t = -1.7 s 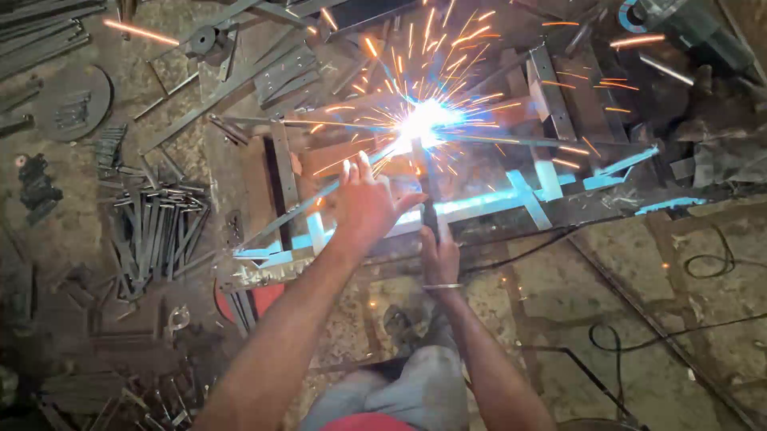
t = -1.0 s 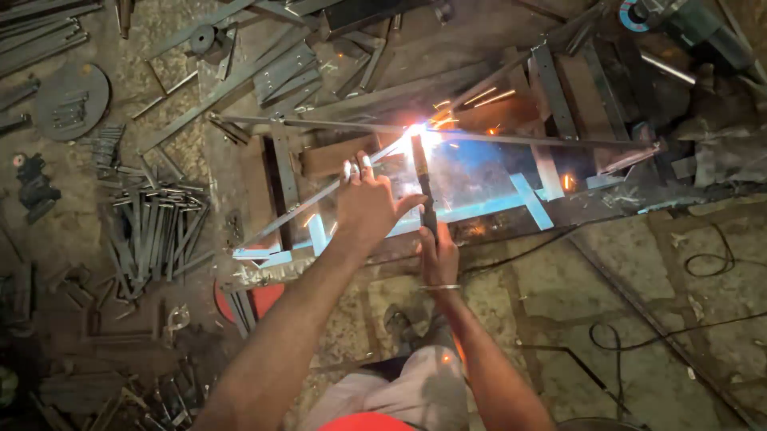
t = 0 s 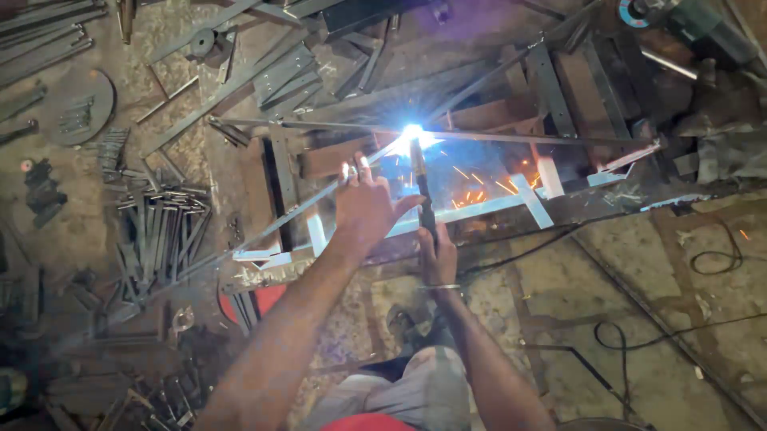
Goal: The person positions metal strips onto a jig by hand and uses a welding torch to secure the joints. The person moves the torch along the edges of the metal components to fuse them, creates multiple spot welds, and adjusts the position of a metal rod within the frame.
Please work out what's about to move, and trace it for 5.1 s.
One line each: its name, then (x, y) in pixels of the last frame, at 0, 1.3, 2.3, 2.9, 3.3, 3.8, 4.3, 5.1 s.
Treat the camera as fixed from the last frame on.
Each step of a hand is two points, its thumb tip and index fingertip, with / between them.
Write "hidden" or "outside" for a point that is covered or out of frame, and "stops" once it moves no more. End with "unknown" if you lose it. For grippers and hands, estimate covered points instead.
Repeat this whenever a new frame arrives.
left hand: (422, 201)/(376, 177) (416, 206)/(400, 178) (420, 202)/(376, 183) (415, 199)/(379, 180) (418, 201)/(369, 184) (416, 199)/(369, 186) (411, 235)/(411, 193) (413, 200)/(368, 189)
right hand: (422, 228)/(423, 223) (421, 227)/(424, 224) (421, 227)/(422, 223) (417, 227)/(421, 218) (419, 227)/(421, 225) (416, 228)/(425, 218) (414, 226)/(423, 207) (413, 226)/(419, 218)

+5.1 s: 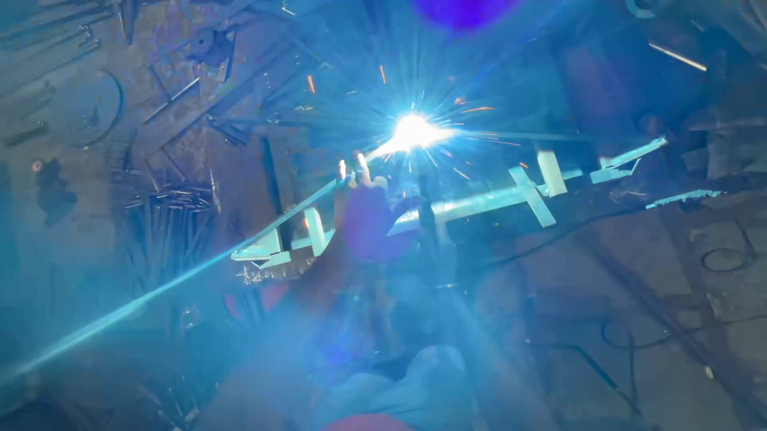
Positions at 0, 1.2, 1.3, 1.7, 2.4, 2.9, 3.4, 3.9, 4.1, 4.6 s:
right hand: (420, 228)/(426, 219) (420, 229)/(423, 224) (421, 230)/(425, 227) stops

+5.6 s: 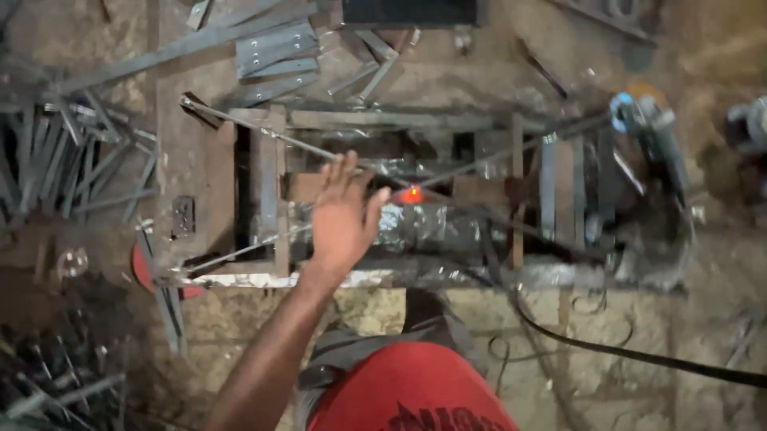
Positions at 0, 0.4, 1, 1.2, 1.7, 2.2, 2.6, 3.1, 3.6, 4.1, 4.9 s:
black welding torch: hidden hidden (479, 135) (479, 146) (473, 149) (474, 151) (475, 146) (476, 142) (480, 147) (481, 153) (479, 154)
left hand: (389, 194)/(372, 173) (371, 175)/(348, 159) (385, 181)/(357, 164) (384, 179)/(358, 162) (378, 188)/(354, 167) (388, 184)/(361, 165) stops

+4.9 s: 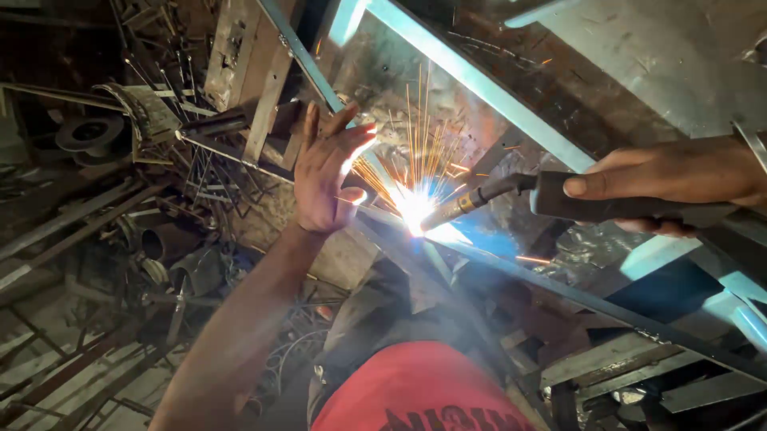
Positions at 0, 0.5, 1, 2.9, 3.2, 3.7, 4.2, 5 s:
black welding torch: (549, 194) (565, 192) (561, 196) hidden outside outside outside outside
X-shaped metal strip frame: (416, 229) (416, 229) (416, 229) (416, 229) (416, 229) (416, 229) (416, 229) (632, 185)
left hand: (357, 188)/(371, 130) (357, 188)/(370, 128) (353, 191)/(365, 128) (469, 184)/(468, 139) (508, 178)/(507, 143) (458, 235)/(460, 200) (366, 190)/(364, 163) (389, 166)/(380, 139)
right hand: (559, 191)/(600, 214) (563, 190)/(617, 217) (559, 192)/(614, 213) unknown

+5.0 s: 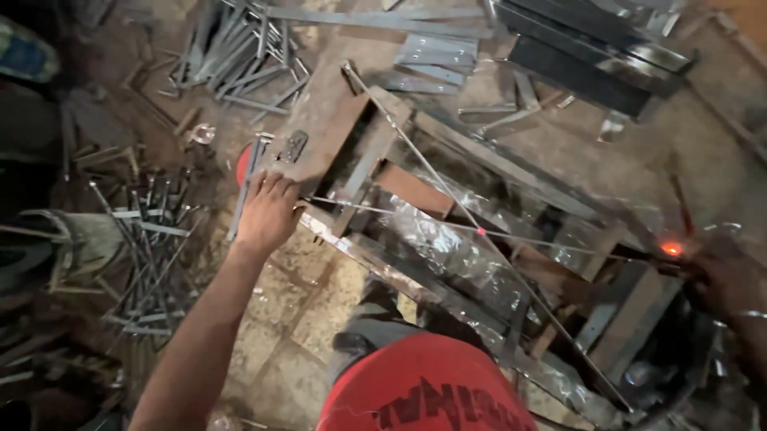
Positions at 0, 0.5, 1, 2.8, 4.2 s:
X-shaped metal strip frame: (482, 231) (485, 246) (655, 147) hidden (463, 109)
left hand: (303, 211)/(297, 187) (301, 215)/(288, 207) outside unknown
right hand: (681, 278)/(677, 258) (677, 297)/(675, 279) outside (576, 397)/(584, 401) outside

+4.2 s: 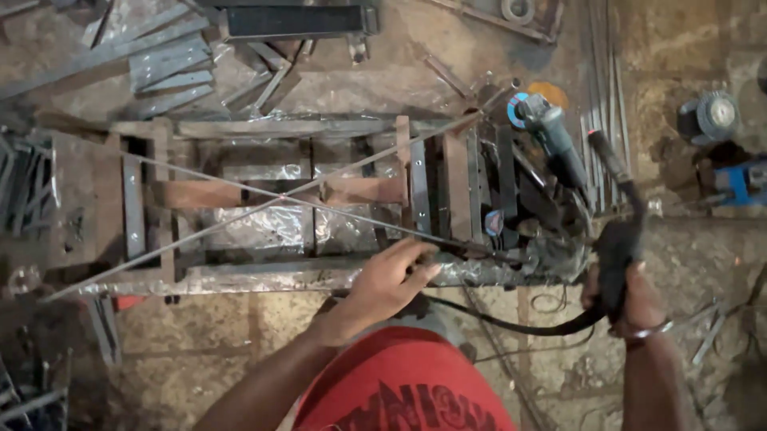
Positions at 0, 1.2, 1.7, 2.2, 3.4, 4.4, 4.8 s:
black welding torch: (623, 233) hidden hidden hidden (392, 51) stops

